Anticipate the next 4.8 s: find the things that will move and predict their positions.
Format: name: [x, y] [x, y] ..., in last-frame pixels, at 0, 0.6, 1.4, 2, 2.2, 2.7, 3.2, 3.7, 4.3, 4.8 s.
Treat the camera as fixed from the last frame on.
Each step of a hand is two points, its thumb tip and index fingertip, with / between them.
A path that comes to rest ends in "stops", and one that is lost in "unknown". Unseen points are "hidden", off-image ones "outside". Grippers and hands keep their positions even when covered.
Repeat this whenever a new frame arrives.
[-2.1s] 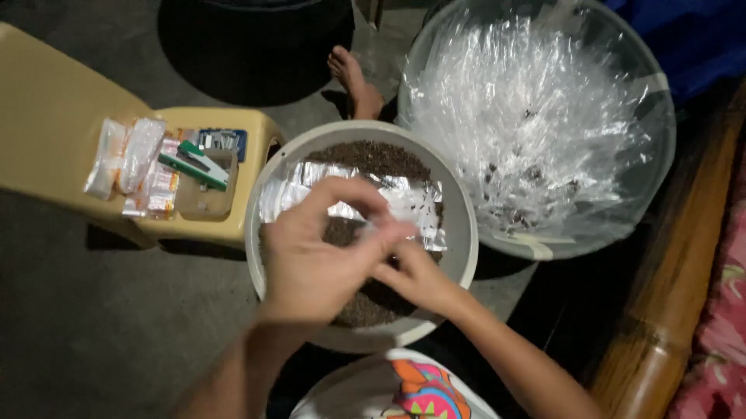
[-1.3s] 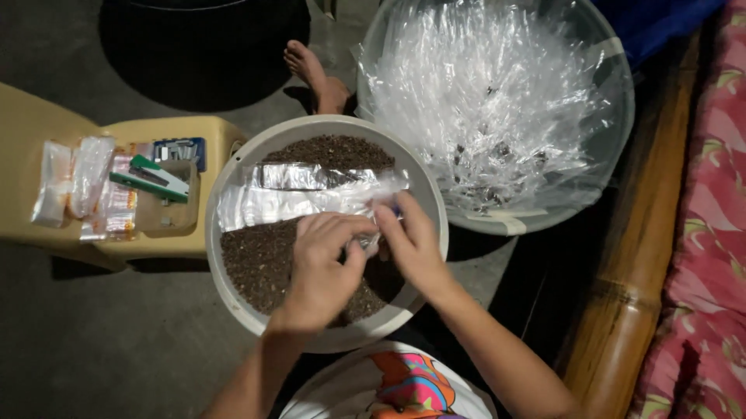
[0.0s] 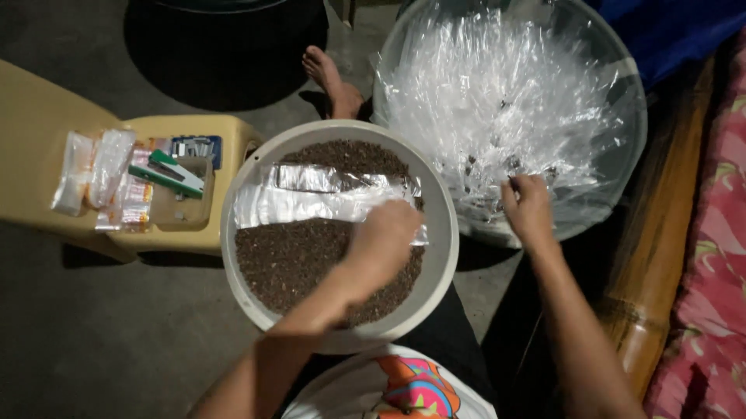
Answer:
small blue plastic spoon: hidden [395, 232] [401, 222] [406, 213] [428, 204] [488, 180] [452, 221] [419, 258] [459, 222] [485, 198]
narrow clear plastic bag: hidden [373, 219] [305, 243] [335, 243] [349, 231] [412, 202] [389, 223] [379, 263] [424, 198] [495, 178]
left hand: [404, 225]/[409, 228] [399, 216]/[396, 208] [314, 268]/[269, 250] [381, 260]/[366, 228] [363, 220]/[342, 194] [366, 225]/[374, 234] [375, 242]/[393, 234] [374, 249]/[375, 242] [370, 121]/[372, 122] [405, 181]/[405, 176]
right hand: [504, 185]/[510, 189] [409, 212]/[391, 201] [359, 244]/[358, 245] [415, 208]/[399, 207] [355, 256]/[346, 210] [460, 170]/[457, 185] [394, 213]/[385, 217] [396, 252]/[391, 276] [451, 222]/[453, 216] [505, 170]/[482, 185]

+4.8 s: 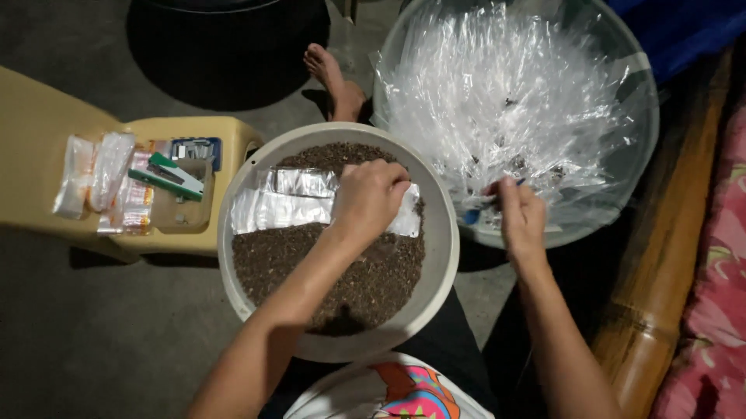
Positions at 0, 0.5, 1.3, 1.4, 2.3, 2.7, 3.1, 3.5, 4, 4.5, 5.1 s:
small blue plastic spoon: [485, 207] [400, 222] [387, 219] [393, 218] [454, 202] [490, 192] [439, 221] [398, 245] hidden hidden hidden
narrow clear plastic bag: hidden [345, 225] [339, 243] [319, 262] [369, 233] [417, 210] [383, 233] [364, 238] [376, 240] [517, 180] hidden
left hand: [403, 190]/[404, 184] [356, 182]/[351, 162] [370, 263]/[345, 246] [350, 288]/[307, 266] [380, 223]/[354, 196] [374, 235]/[385, 246] [348, 237]/[377, 230] [352, 234]/[369, 222] [367, 214]/[371, 219] [402, 178]/[405, 185] [413, 207]/[419, 198]
right hand: [505, 179]/[482, 194] [414, 208]/[408, 206] [368, 248]/[356, 228] [371, 237]/[361, 223] [366, 268]/[356, 253] [463, 181]/[454, 190] [396, 233]/[391, 203] [367, 257]/[371, 243] [383, 239]/[377, 242] [517, 185]/[516, 188] [397, 219]/[391, 198]

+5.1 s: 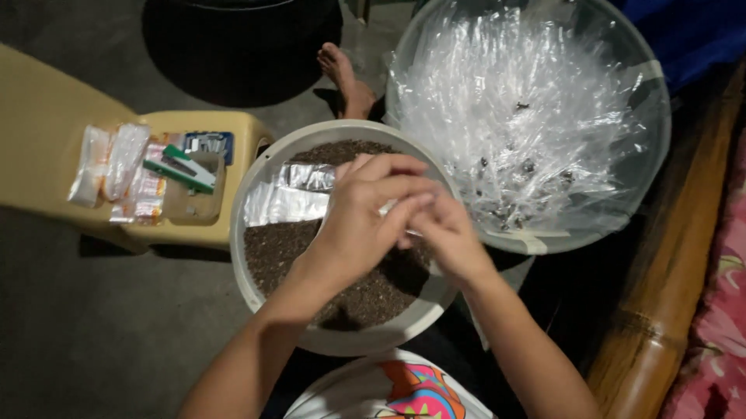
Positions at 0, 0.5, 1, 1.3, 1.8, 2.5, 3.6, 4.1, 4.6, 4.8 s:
small blue plastic spoon: hidden [381, 228] [383, 247] [384, 261] [388, 291] [443, 231] hidden [424, 219] [472, 217] [427, 234]
narrow clear plastic bag: [393, 209] [346, 296] [378, 275] [385, 230] [363, 264] [403, 233] [514, 183] hidden hidden hidden
narrow clear plastic bag: hidden hidden hidden hidden hidden hidden hidden hidden [416, 228] [396, 225]
left hand: [430, 200]/[435, 191] [365, 262]/[342, 247] [395, 226]/[377, 208] [414, 251]/[403, 192] [359, 206]/[369, 189] [389, 239]/[383, 229] [417, 222]/[421, 222] [402, 211]/[406, 204] [421, 232]/[423, 227] [403, 222]/[401, 216]
right hand: [410, 214]/[405, 192] [378, 221]/[375, 237] [421, 219]/[407, 203] [400, 262]/[383, 238] [372, 284]/[363, 287] [421, 232]/[417, 240] [516, 184]/[508, 185] [432, 203]/[424, 195] [483, 203]/[475, 206] [438, 217]/[436, 190]

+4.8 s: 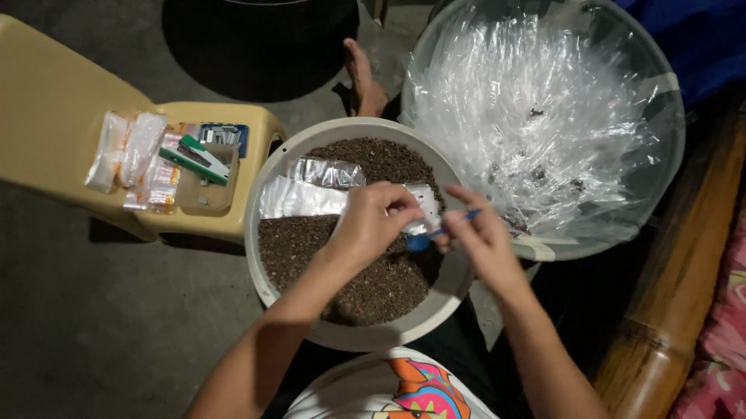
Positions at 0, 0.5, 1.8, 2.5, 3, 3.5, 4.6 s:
small blue plastic spoon: [441, 232] hidden hidden [443, 204] [458, 227] hidden [449, 216]
narrow clear plastic bag: [410, 221] [331, 255] [403, 209] [419, 222] [416, 232] [387, 207] hidden
left hand: [418, 219]/[417, 212] [360, 228]/[303, 198] [414, 217]/[397, 179] [393, 240]/[420, 239] [408, 248]/[406, 232] [355, 159]/[361, 167] [424, 210]/[430, 202]
right hand: [453, 214]/[451, 188] [377, 243]/[368, 227] [402, 247]/[406, 213] [434, 199]/[424, 202] [429, 225]/[427, 220] [412, 244]/[405, 248] [460, 200]/[448, 195]

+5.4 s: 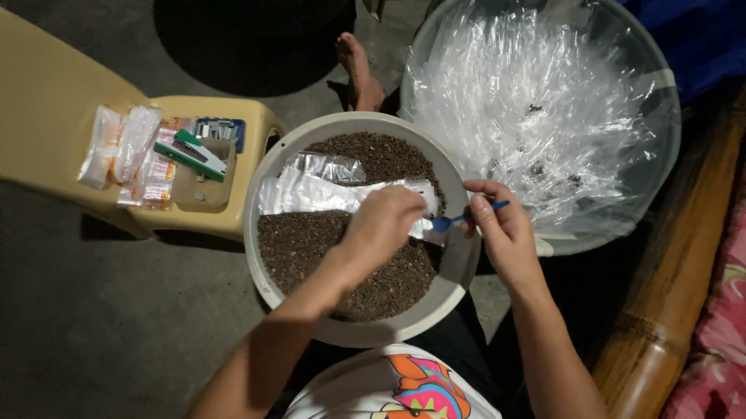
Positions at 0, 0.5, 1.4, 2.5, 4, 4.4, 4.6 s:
small blue plastic spoon: [465, 216] [489, 221] [409, 237] [449, 227] hidden [417, 222] [422, 220]
narrow clear plastic bag: [420, 226] [424, 233] [406, 218] [404, 216] [363, 226] [368, 257] [375, 261]
left hand: [420, 216]/[429, 213] [433, 224]/[435, 216] [427, 213]/[431, 199] [416, 212]/[420, 204] [362, 243]/[329, 221] [388, 278]/[375, 264] [404, 263]/[384, 230]
right hand: [479, 197]/[468, 186] [503, 204]/[489, 196] [420, 224]/[412, 209] [457, 218]/[451, 206] [380, 241]/[381, 249] [431, 184]/[431, 212] [427, 200]/[436, 219]

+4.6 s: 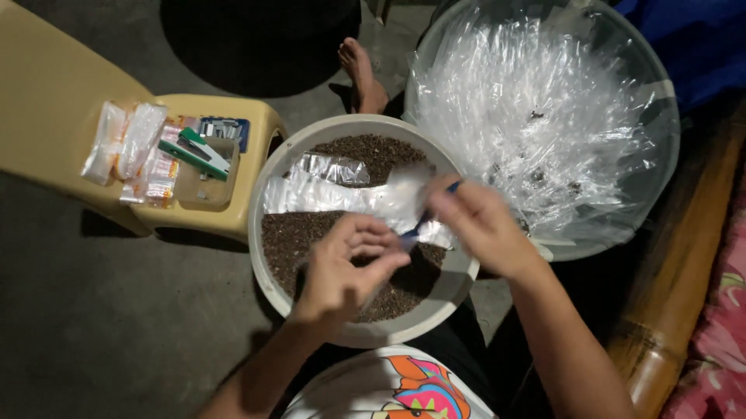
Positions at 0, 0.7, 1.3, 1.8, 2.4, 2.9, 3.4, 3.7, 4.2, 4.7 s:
small blue plastic spoon: [425, 218] [433, 207] [439, 199] [445, 225] [440, 229] [437, 231] [415, 228] [402, 227] [454, 214] [520, 198]
narrow clear plastic bag: [379, 258] [424, 204] [407, 217] [397, 237] [520, 197] hidden hidden hidden hidden hidden
narrow clear plastic bag: hidden hidden hidden hidden [363, 252] [383, 218] [386, 222] [380, 249] [389, 224] [437, 208]
left hand: [408, 260]/[388, 227] [377, 206]/[381, 209] [386, 212]/[404, 212] [398, 246]/[403, 231] [329, 246]/[345, 251] [390, 204]/[396, 187] [393, 241]/[366, 213] [381, 274]/[365, 260] [412, 217]/[390, 178] [389, 205]/[389, 211]
right hand: [431, 197]/[439, 217] [480, 167]/[477, 190] [414, 197]/[431, 197] [418, 225]/[417, 229] [519, 188]/[525, 194] [445, 214]/[429, 203] [377, 243]/[378, 261] [404, 210]/[397, 227] [374, 267]/[366, 260] [487, 183]/[483, 202]

